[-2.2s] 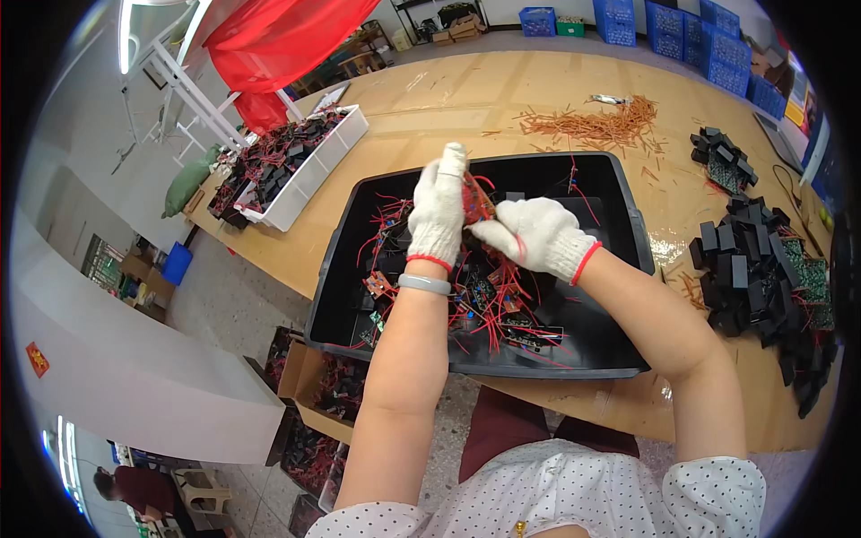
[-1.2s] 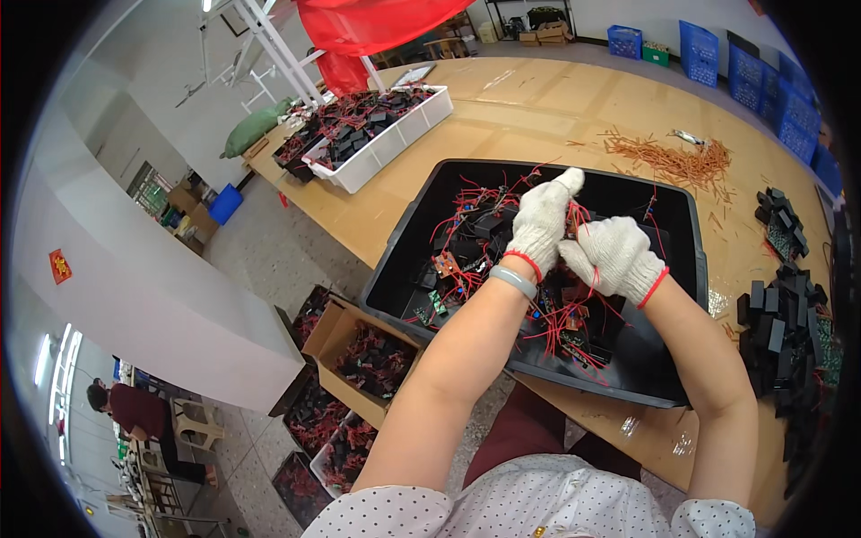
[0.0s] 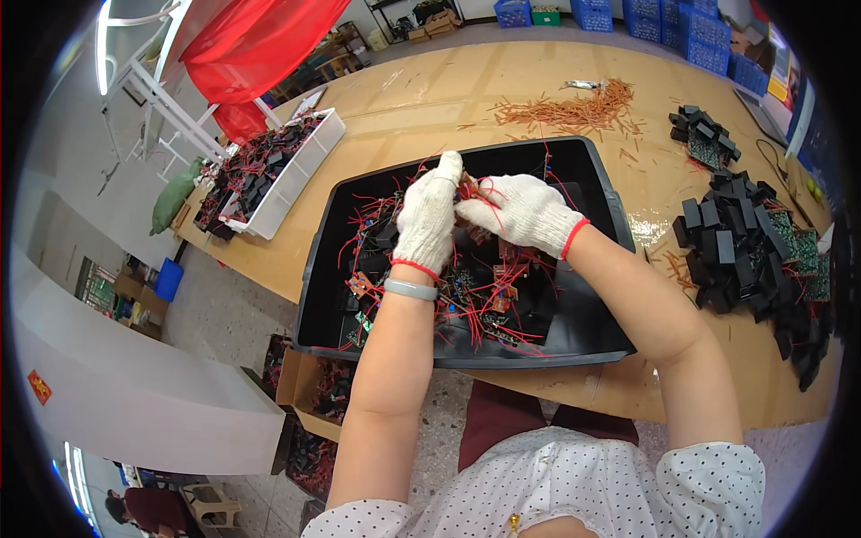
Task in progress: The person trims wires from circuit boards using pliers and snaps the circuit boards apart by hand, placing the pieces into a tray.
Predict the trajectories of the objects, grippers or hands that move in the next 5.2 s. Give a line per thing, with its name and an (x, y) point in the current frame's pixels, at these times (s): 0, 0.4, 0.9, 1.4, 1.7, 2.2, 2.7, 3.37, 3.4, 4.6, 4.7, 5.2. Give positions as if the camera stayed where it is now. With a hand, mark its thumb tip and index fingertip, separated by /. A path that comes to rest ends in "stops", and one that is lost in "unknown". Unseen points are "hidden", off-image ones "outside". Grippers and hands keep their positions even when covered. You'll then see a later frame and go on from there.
small brown circuit board strip with red wires: (468, 187) (469, 206) (475, 200) (459, 201) (504, 189) hidden hidden hidden hidden hidden hidden hidden
large brown circuit board panel with red wires: hidden hidden hidden hidden hidden hidden (823, 266) (789, 236) (789, 234) (759, 131) (758, 155) (739, 220)
left hand: (440, 150)/(462, 173) (473, 166)/(481, 186) (472, 161)/(471, 195) (449, 150)/(469, 171) (489, 217)/(443, 172) (541, 253)/(522, 227) (567, 201)/(543, 170) (616, 206)/(599, 176) (615, 206)/(599, 176) (705, 147)/(686, 101) (718, 169)/(690, 121) (709, 162)/(687, 170)
right hand: (460, 213)/(487, 210) (458, 232)/(485, 224) (461, 211)/(487, 212) (457, 220)/(476, 212) (541, 190)/(570, 182) (626, 251)/(644, 256) (835, 265)/(834, 273) (782, 204)/(781, 198) (781, 201)/(779, 195) (762, 61)/(763, 58) (762, 80)/(765, 83) (755, 139)/(757, 146)

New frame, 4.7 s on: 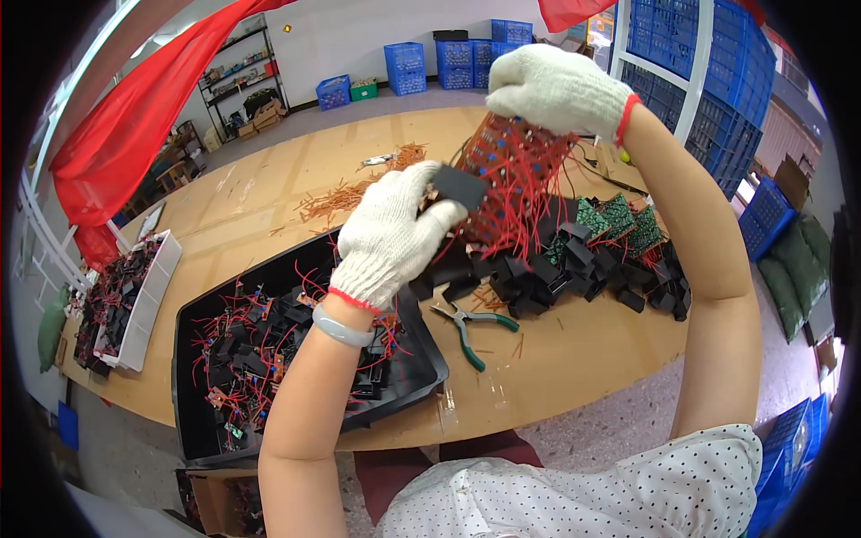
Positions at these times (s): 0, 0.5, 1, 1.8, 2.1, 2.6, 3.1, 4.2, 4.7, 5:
large brown circuit board panel with red wires: (511, 172) (511, 235) (499, 236) (426, 209) (410, 210) (421, 217) (437, 219) (441, 222) stops
green-handled pliers: (468, 324) (468, 324) (468, 324) (468, 324) (467, 326) (486, 333) (499, 285) (471, 293) (488, 269) (475, 270)
left hand: (463, 206)/(434, 175) (452, 205)/(449, 216) (472, 204)/(454, 210) (385, 189)/(416, 196) (364, 199)/(393, 212) (360, 207)/(393, 210) (384, 195)/(406, 215) (395, 196)/(405, 221) stops
right hand: (502, 103)/(513, 102) (502, 161)/(514, 164) (462, 179)/(482, 178) (512, 250)/(522, 245) (470, 358)/(492, 316) (512, 337)/(487, 341) (514, 331)/(498, 298) (496, 321)/(476, 306) (498, 303)/(495, 282) (481, 298)/(488, 286)

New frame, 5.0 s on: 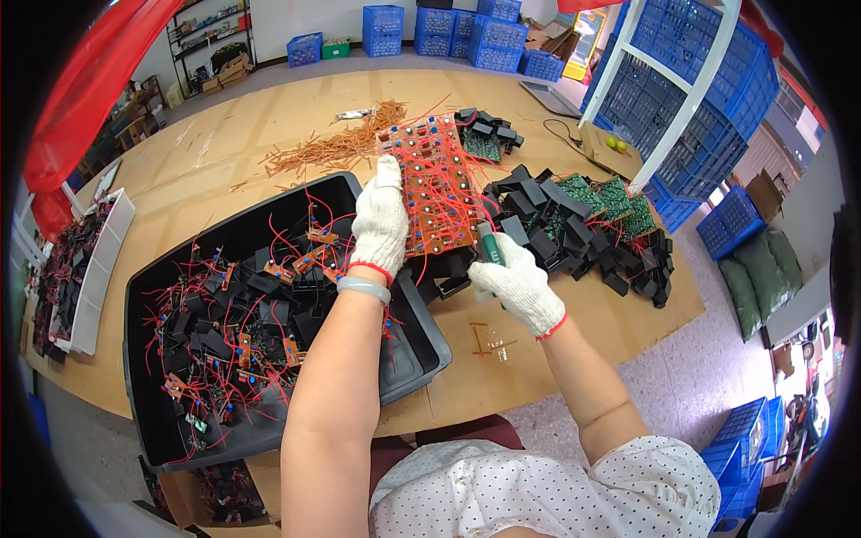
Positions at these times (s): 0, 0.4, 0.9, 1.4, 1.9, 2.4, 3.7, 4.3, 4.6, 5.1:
large brown circuit board panel with red wires: (430, 186) (432, 187) (432, 188) (438, 192) (439, 194) (445, 197) (419, 223) (405, 157) (401, 161) (387, 167)
green-handled pliers: (487, 239) (490, 248) (492, 215) (489, 214) (502, 198) (494, 192) (514, 205) (554, 204) (482, 227) (447, 244)
left hand: (388, 155)/(388, 175) (385, 155)/(397, 171) (384, 155)/(398, 174) (396, 157)/(413, 177) (394, 157)/(407, 176) (404, 158)/(417, 174) (425, 197)/(438, 192) (408, 136)/(377, 131) (391, 138)/(387, 167) (352, 149)/(358, 179)
right hand: (474, 270)/(479, 257) (487, 276)/(461, 262) (482, 244)/(474, 228) (468, 235)/(477, 219) (500, 218)/(479, 205) (477, 213)/(469, 193) (517, 232)/(478, 206) (538, 218)/(520, 186) (468, 262)/(461, 230) (434, 279)/(435, 262)

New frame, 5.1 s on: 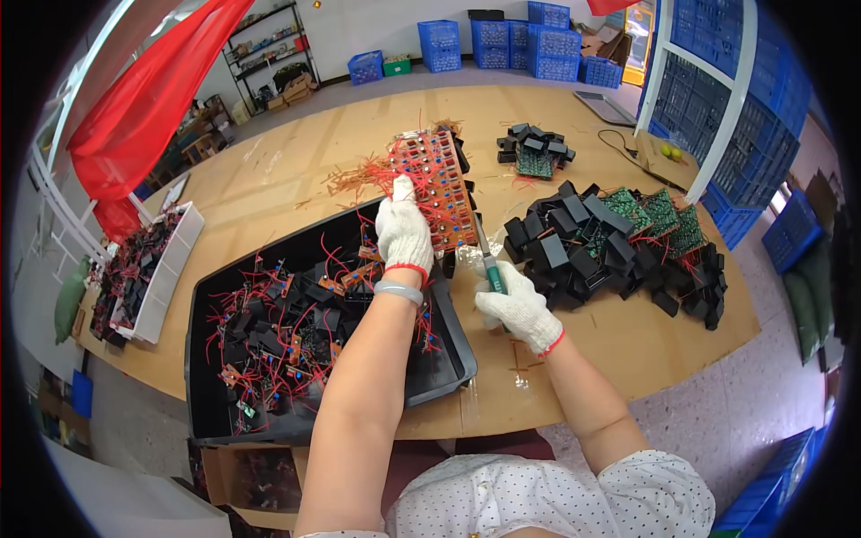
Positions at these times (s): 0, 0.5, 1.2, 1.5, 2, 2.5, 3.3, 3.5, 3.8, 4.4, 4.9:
large brown circuit board panel with red wires: (435, 190) (437, 191) (457, 204) (460, 206) (462, 206) (473, 213) (478, 220) (485, 222) (485, 221) (491, 227) (487, 230)
green-handled pliers: (490, 264) (487, 267) (497, 259) (497, 259) (499, 263) (515, 250) (522, 253) (519, 255) (524, 255) (539, 247) (542, 250)
left hand: (398, 174)/(409, 201) (405, 173)/(404, 208) (426, 177)/(426, 206) (426, 179)/(431, 207) (425, 177)/(438, 205) (441, 182)/(439, 208) (449, 186)/(456, 205) (460, 190)/(450, 212) (455, 187)/(458, 210) (458, 190)/(458, 212) (458, 192)/(466, 207)
right hand: (477, 297)/(482, 280) (479, 302)/(478, 276) (481, 286)/(484, 260) (479, 286)/(477, 266) (479, 292)/(479, 264) (493, 275)/(495, 253) (496, 274)/(487, 259) (491, 268)/(490, 253) (500, 276)/(489, 259) (507, 257)/(503, 243) (514, 268)/(500, 253)

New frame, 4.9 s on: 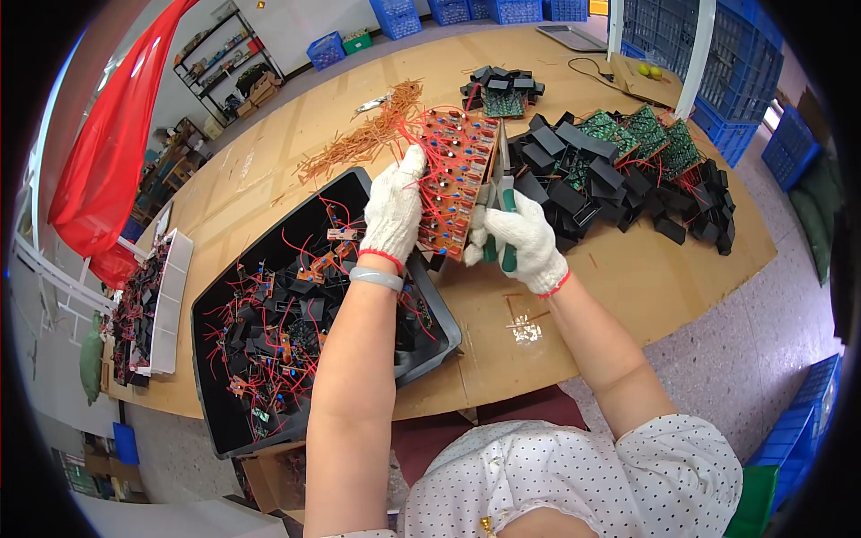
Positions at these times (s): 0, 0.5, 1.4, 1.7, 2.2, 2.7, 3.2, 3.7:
large brown circuit board panel with red wires: (455, 182) (380, 116) (261, 242) (270, 253) (267, 289) (266, 290) (267, 303) (262, 233)
green-handled pliers: (503, 191) (502, 224) (485, 261) stops
brown circuit board strip with red wires: hidden hidden hidden hidden hidden hidden (308, 276) (281, 259)
left hand: (412, 149)/(428, 162) (313, 114)/(352, 112) (220, 245)/(241, 246) (205, 239)/(227, 248) (197, 263)/(232, 262) (181, 270)/(223, 245) (184, 269)/(243, 242) (228, 249)/(221, 239)
right hand: (486, 217)/(471, 203) (493, 249)/(491, 222) (240, 180)/(262, 192) (255, 194)/(273, 201) (237, 254)/(238, 238) (214, 249)/(233, 247) (223, 264)/(253, 235) (263, 200)/(272, 213)

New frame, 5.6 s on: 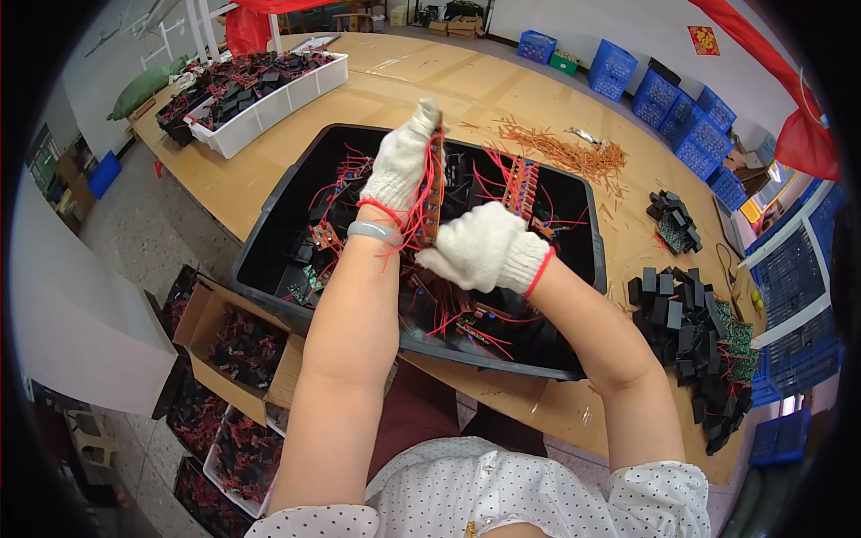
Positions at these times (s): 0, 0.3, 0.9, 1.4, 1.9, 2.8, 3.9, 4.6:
large brown circuit board panel with red wires: (430, 188) (435, 181) (445, 190) (445, 161) (458, 167) (452, 171) (431, 198) (438, 189)
left hand: (422, 96)/(438, 133) (419, 93)/(434, 128) (452, 107)/(462, 150) (427, 116)/(421, 122) (467, 162)/(471, 160) (444, 140)/(418, 122) (457, 162)/(456, 165) (467, 162)/(442, 143)
right hand: (428, 258)/(470, 250) (425, 230)/(466, 240) (426, 262)/(477, 254) (437, 209)/(461, 221) (452, 195)/(471, 208) (460, 180)/(475, 206) (435, 221)/(463, 223) (468, 208)/(483, 222)

